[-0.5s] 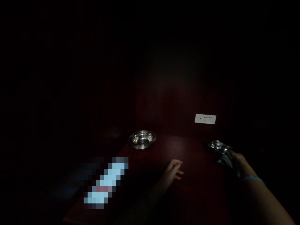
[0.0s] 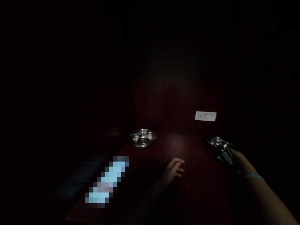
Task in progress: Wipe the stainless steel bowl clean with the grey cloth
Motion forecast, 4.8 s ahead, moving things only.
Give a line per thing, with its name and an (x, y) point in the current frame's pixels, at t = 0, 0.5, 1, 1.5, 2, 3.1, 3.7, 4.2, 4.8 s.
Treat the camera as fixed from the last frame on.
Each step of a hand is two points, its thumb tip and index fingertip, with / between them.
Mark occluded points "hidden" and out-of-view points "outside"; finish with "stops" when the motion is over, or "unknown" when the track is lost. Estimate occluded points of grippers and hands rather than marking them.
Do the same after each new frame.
larger stainless steel bowl: (142, 137) (142, 137) (142, 137) (143, 136) (144, 131) (163, 195) (178, 178) (175, 178) (172, 178)
grey cloth: (223, 159) (219, 161) (175, 163) (175, 165) (174, 165) (180, 197) (197, 184) (208, 175) (167, 174)
left hand: (181, 162)/(183, 163) (182, 165)/(184, 164) (150, 138)/(150, 135) (149, 138)/(148, 139) (145, 124)/(146, 127) (181, 199)/(179, 191) (170, 171)/(169, 161) unknown

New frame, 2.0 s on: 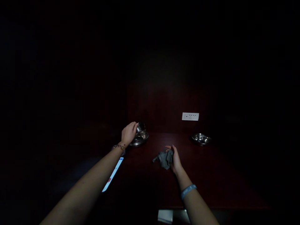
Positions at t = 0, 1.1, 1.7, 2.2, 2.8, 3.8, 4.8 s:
larger stainless steel bowl: (137, 131) (152, 172) (165, 165) (163, 166) (160, 167) (163, 166) (159, 164)
grey cloth: (164, 159) (167, 179) (181, 169) (190, 163) (158, 165) (174, 167) (170, 167)
left hand: (138, 125)/(138, 128) (168, 180)/(167, 175) (160, 162)/(160, 155) unknown
right hand: (173, 145)/(168, 147) (173, 165)/(169, 159) (174, 164)/(174, 159) (188, 166)/(193, 160) (158, 178)/(154, 166) (189, 164)/(185, 156) (178, 154)/(178, 154)

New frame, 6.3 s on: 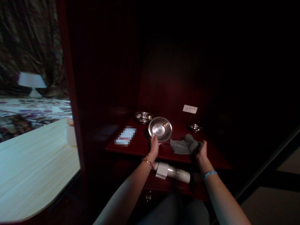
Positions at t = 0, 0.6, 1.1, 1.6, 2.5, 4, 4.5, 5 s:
larger stainless steel bowl: (160, 129) (160, 129) (162, 130) (166, 134) (170, 134) (169, 134) (168, 132) (167, 130)
grey cloth: (186, 145) (176, 146) (181, 153) (164, 140) (167, 141) (167, 143) (166, 137) (168, 138)
left hand: (157, 135)/(154, 131) (156, 135)/(155, 131) (158, 135)/(156, 132) (158, 132)/(161, 133) (165, 134)/(162, 132) (161, 134)/(158, 132) unknown
right hand: (202, 141)/(197, 144) (178, 153)/(177, 143) (189, 157)/(183, 148) (167, 150)/(161, 140) (168, 149)/(163, 139) (169, 144)/(165, 142) (169, 138)/(169, 144) (170, 136)/(169, 137)

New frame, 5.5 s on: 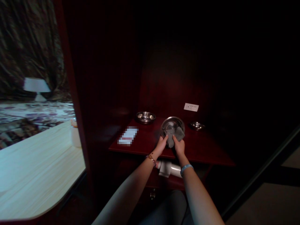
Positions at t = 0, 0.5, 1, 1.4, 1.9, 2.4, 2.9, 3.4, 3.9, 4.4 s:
left hand: (169, 135)/(167, 131) (171, 135)/(169, 130) (165, 134)/(165, 135) (170, 134)/(170, 132) (167, 133)/(167, 133) (163, 131)/(165, 131) (162, 130)/(164, 132) (169, 134)/(164, 130) (167, 133)/(167, 132) (162, 131)/(166, 134)

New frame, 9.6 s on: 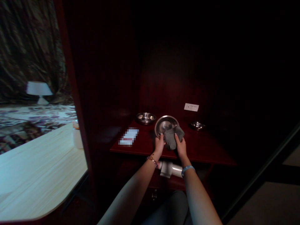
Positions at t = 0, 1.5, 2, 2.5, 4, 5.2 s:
larger stainless steel bowl: (167, 128) (170, 130) (173, 129) (174, 130) (176, 128) (173, 129)
left hand: (164, 133)/(164, 134) (166, 136)/(166, 137) (169, 138)/(169, 140) (169, 136)/(170, 139) (173, 137)/(172, 135) (166, 134)/(167, 137)
right hand: (176, 135)/(176, 135) (172, 138)/(172, 142) (175, 138)/(173, 140) unknown

